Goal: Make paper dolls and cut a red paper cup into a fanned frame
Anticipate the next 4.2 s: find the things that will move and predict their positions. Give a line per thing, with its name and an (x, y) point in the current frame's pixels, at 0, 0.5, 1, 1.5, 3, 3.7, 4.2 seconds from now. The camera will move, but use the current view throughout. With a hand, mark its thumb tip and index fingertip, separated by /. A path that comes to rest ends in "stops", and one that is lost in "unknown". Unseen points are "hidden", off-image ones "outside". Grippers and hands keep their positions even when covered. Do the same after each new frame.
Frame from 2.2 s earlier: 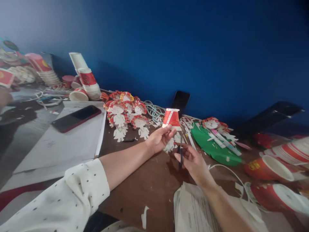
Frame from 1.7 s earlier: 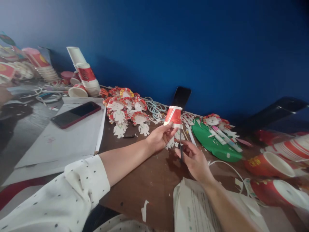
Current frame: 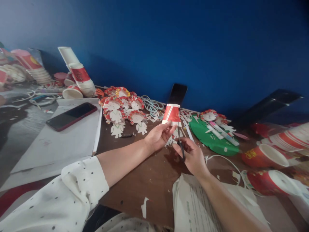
small red and white paper cup: (172, 115) (171, 116) (171, 98) (171, 105) (173, 107) (176, 108) (176, 108)
black-handled scissors: (181, 143) (180, 142) (180, 121) (176, 126) stops
left hand: (170, 122)/(171, 123) (170, 123)/(171, 125) (172, 106)/(173, 108) (171, 110)/(171, 112) (173, 112)/(172, 115) (177, 114)/(175, 117) (173, 110)/(174, 120)
right hand: (174, 146)/(175, 141) (173, 144)/(173, 139) (174, 122)/(173, 122) (171, 126)/(171, 126) (172, 125)/(171, 125) (175, 123)/(173, 123) (173, 124)/(172, 123)

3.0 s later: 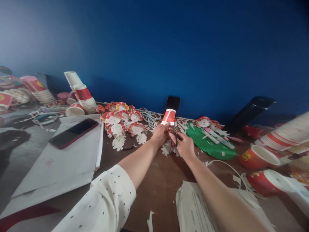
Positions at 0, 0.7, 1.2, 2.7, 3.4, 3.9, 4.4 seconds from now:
left hand: (170, 122)/(170, 125) (174, 124)/(172, 126) (169, 120)/(171, 129) (172, 120)/(175, 130) (169, 122)/(168, 123) (168, 120)/(167, 122) unknown

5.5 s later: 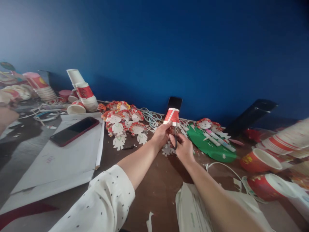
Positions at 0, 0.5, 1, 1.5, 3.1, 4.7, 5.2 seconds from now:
black-handled scissors: (175, 137) (176, 136) (178, 135) (178, 134) (182, 132) (173, 138) (174, 137)
left hand: (171, 120)/(170, 126) (172, 121)/(171, 127) (174, 123)/(174, 129) (175, 123)/(175, 130) (174, 123)/(172, 128) unknown
right hand: (170, 137)/(170, 137) (170, 137)/(171, 139) (173, 135)/(173, 138) (173, 134)/(174, 138) (176, 130)/(176, 135) (168, 138)/(169, 137) (169, 138)/(169, 138)

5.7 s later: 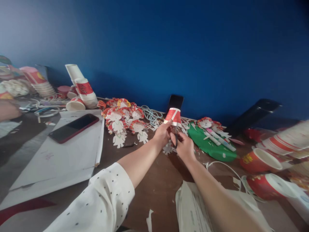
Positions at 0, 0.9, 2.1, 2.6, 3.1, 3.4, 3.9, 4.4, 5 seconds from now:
small red and white paper cup: (173, 117) (178, 120) hidden (173, 115) (173, 115) (174, 116) (177, 118) (179, 119) (180, 120)
black-handled scissors: (176, 135) (181, 132) (179, 135) (176, 136) (176, 135) (176, 135) (179, 134) (181, 132) (182, 132)
left hand: (171, 120)/(171, 126) (176, 121)/(177, 130) unknown
right hand: (171, 135)/(171, 137) (175, 131)/(175, 135) (173, 133)/(172, 131) (170, 137)/(171, 134) (171, 136)/(171, 136) (171, 136)/(171, 137) (174, 133)/(174, 136) (176, 130)/(175, 133) (177, 129)/(175, 133)

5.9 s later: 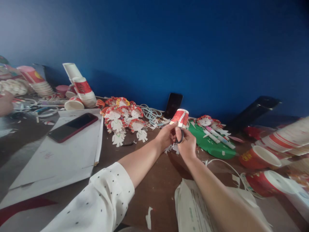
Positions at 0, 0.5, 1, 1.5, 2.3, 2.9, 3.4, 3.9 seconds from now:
small red and white paper cup: (180, 118) (177, 117) (173, 114) (173, 114) (173, 114) (175, 116) (175, 116) (178, 118)
black-handled scissors: (182, 130) (181, 130) (176, 133) (175, 134) (175, 134) (178, 132) (178, 132) (181, 131)
left hand: (178, 121)/(176, 129) (172, 119)/(169, 123) (169, 116)/(167, 119) (171, 116)/(169, 120) (170, 117)/(170, 120) (172, 119)/(171, 127) (172, 118)/(171, 127) (175, 120)/(175, 129)
right hand: (176, 127)/(175, 132) (176, 128)/(175, 131) (170, 132)/(170, 131) (170, 134)/(170, 133) (170, 134)/(172, 139) (173, 131)/(173, 135) (172, 131)/(172, 135) (176, 128)/(174, 132)

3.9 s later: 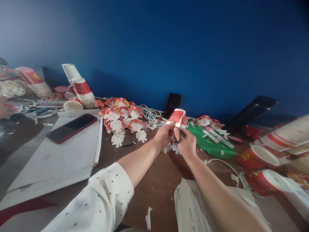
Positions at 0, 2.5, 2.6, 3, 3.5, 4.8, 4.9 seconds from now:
small red and white paper cup: (177, 118) hidden (174, 116) (168, 112) (168, 111) (173, 114) (172, 114)
black-handled scissors: (180, 131) (179, 130) (179, 130) (173, 134) (172, 135) (175, 133) (175, 133)
right hand: (175, 128)/(173, 132) (174, 128)/(174, 133) (173, 130)/(173, 133) (167, 136)/(168, 135) (167, 137)/(167, 135) (168, 135)/(168, 133) (168, 135)/(168, 133)

